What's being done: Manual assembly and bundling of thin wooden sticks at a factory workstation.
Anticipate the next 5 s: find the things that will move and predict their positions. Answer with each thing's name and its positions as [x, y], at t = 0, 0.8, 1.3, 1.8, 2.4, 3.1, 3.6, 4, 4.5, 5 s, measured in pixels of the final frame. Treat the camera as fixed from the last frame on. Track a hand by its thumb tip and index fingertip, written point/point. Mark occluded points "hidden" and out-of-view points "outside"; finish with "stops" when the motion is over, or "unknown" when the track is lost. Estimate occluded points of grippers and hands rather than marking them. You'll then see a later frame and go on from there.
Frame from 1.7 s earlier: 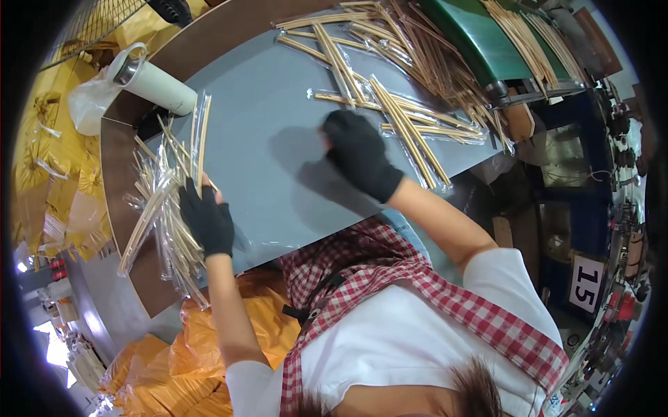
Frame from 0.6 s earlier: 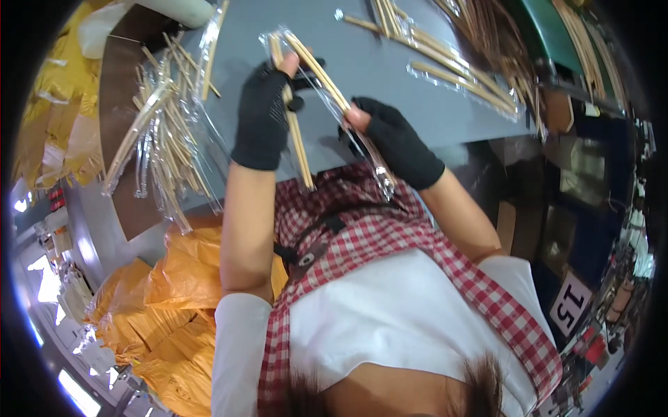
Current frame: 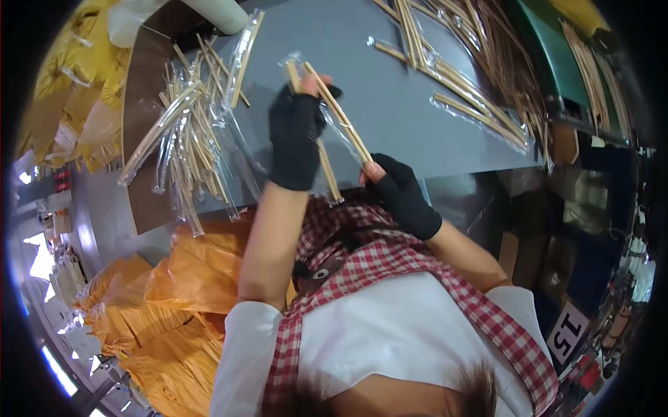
wrapped chopstick pair: [315, 131] [281, 176] hidden hidden hidden hidden hidden hidden hidden hidden
wrapped chopstick pair: [343, 123] [408, 116] [339, 165] [339, 165] [339, 165] [339, 165] [334, 194] [315, 246] [297, 186] [448, 74]
chopsticks in clear sleeve: hidden hidden [251, 122] [206, 113] [309, 119] [322, 132] [340, 142] [324, 173] [304, 171] [289, 147]
single wooden chopstick: hidden hidden hidden hidden [300, 28] [382, 89] [405, 141] [399, 139] [353, 187] [387, 169]
left hand: [308, 79]/[328, 83] [283, 165]/[292, 171] [231, 144]/[193, 117] [212, 113]/[249, 114] [300, 124]/[340, 138] [348, 139]/[342, 131] [353, 164]/[343, 157] [344, 179]/[353, 187] [326, 176]/[338, 187] [271, 167]/[261, 159]
right hand: [370, 161]/[362, 180] [471, 109]/[467, 88] [322, 134]/[330, 134] [285, 154]/[286, 155] outside [375, 106]/[387, 99] [387, 98]/[377, 106] [376, 90]/[369, 95] [325, 154]/[328, 157] [517, 69]/[511, 52]

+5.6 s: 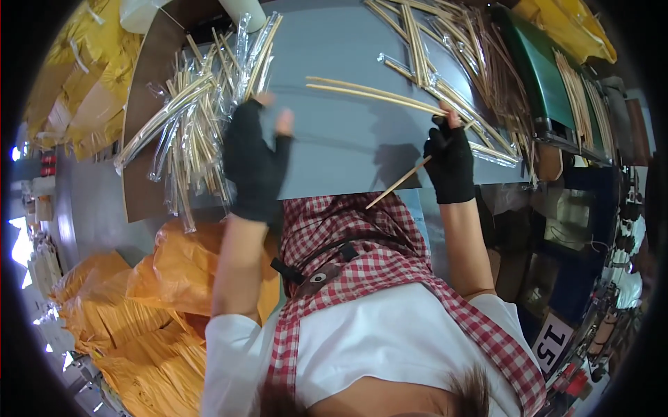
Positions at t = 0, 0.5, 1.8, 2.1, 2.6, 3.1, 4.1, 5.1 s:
bundle of bare wooden chopsticks: hidden [350, 181] [234, 118] [247, 110] [234, 118] [254, 129] [287, 151] [201, 120]
chopsticks in clear sleeve: [284, 118] [271, 91] hidden hidden hidden hidden hidden hidden
wrapped chopstick pair: hidden hidden [351, 96] [301, 139] [261, 171] [289, 151] [355, 104] hidden
wrapped chopstick pair: hidden hidden [359, 97] [315, 131] [326, 132] [328, 133] [311, 86] [259, 82]
left hand: [294, 114]/[276, 95] [353, 160]/[354, 151] [251, 124]/[251, 126] [273, 100]/[269, 100] [253, 112]/[260, 116] [278, 112]/[275, 117] [265, 109]/[273, 113] [201, 87]/[210, 90]
right hand: [452, 112]/[436, 104] [377, 125]/[357, 127] [377, 144]/[378, 136] [335, 194]/[344, 183] [334, 162]/[331, 174] [332, 166]/[333, 162] [395, 96]/[381, 88] [509, 146]/[500, 142]

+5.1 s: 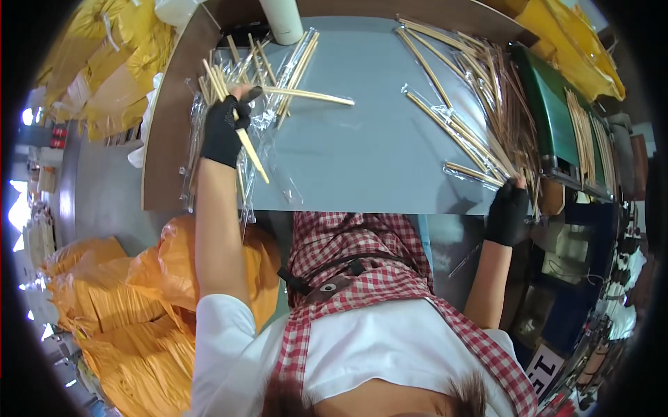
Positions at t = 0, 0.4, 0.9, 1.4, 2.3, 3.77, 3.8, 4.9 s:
bundle of bare wooden chopsticks: [236, 121] [219, 166] [265, 181] [357, 193] [347, 129] [377, 164] [377, 163] [372, 178]
wrapped chopstick pair: [297, 95] [315, 99] stops
wrapped chopstick pair: [499, 154] [340, 146] hidden hidden hidden hidden hidden hidden
wrapped chopstick pair: [444, 127] [444, 127] [444, 127] [432, 123] [367, 134] [397, 176] [396, 177] hidden
strip of wrapped chopsticks: [473, 175] [473, 175] [473, 175] [473, 175] [473, 175] [473, 175] [473, 175] [440, 180]
left hand: [241, 90]/[249, 93] [220, 137]/[231, 131] [257, 150]/[261, 171] [371, 185]/[371, 202] [372, 109]/[369, 116] [401, 179]/[394, 178] [400, 179]/[392, 179] [392, 168]/[394, 175]
right hand: [517, 182]/[509, 178] [389, 180]/[383, 181] [482, 175]/[485, 173] [468, 161]/[474, 158] [418, 183]/[404, 189] [444, 114]/[433, 121] [444, 115]/[433, 122] [401, 217]/[398, 208]

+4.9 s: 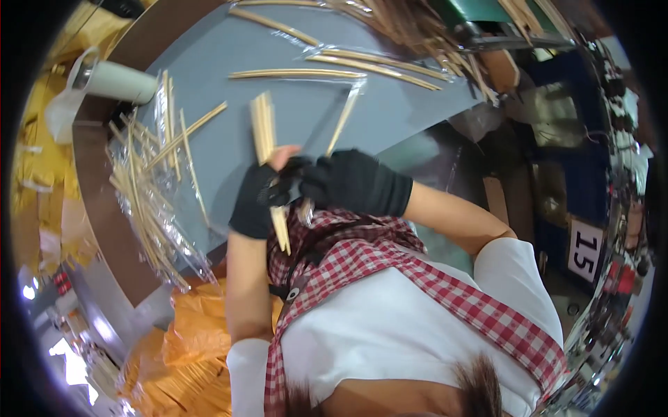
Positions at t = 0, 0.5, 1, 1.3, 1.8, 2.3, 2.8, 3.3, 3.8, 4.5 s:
bundle of bare wooden chopsticks: [271, 172] [248, 151] [208, 136] [230, 115] [269, 106] [224, 111] [181, 82] [244, 130] [209, 157] [117, 205]
strip of wrapped chopsticks: [339, 130] [285, 170] [286, 167] [293, 163] [331, 159] [324, 165] [346, 143] [281, 142] [253, 154] [247, 198]
wrapped chopstick pair: [295, 74] [199, 117] [176, 115] [216, 97] [237, 72] [207, 100] [197, 83] [213, 89] [232, 96] [232, 96]
left hand: [282, 152]/[294, 152] [251, 129]/[269, 120] [200, 110]/[221, 95] [233, 89]/[243, 91] [278, 83]/[283, 88] [223, 83]/[233, 87] [183, 56]/[192, 66] [262, 108]/[270, 110] [207, 120]/[210, 119] [102, 202]/[99, 191]
right hand: [322, 191]/[313, 184] [303, 196]/[307, 198] [331, 195]/[334, 205] [332, 194]/[341, 209] [363, 194]/[370, 209] [365, 190]/[365, 203] [371, 193]/[373, 202] [327, 181]/[320, 199] [317, 173]/[311, 200] [314, 212]/[323, 222]

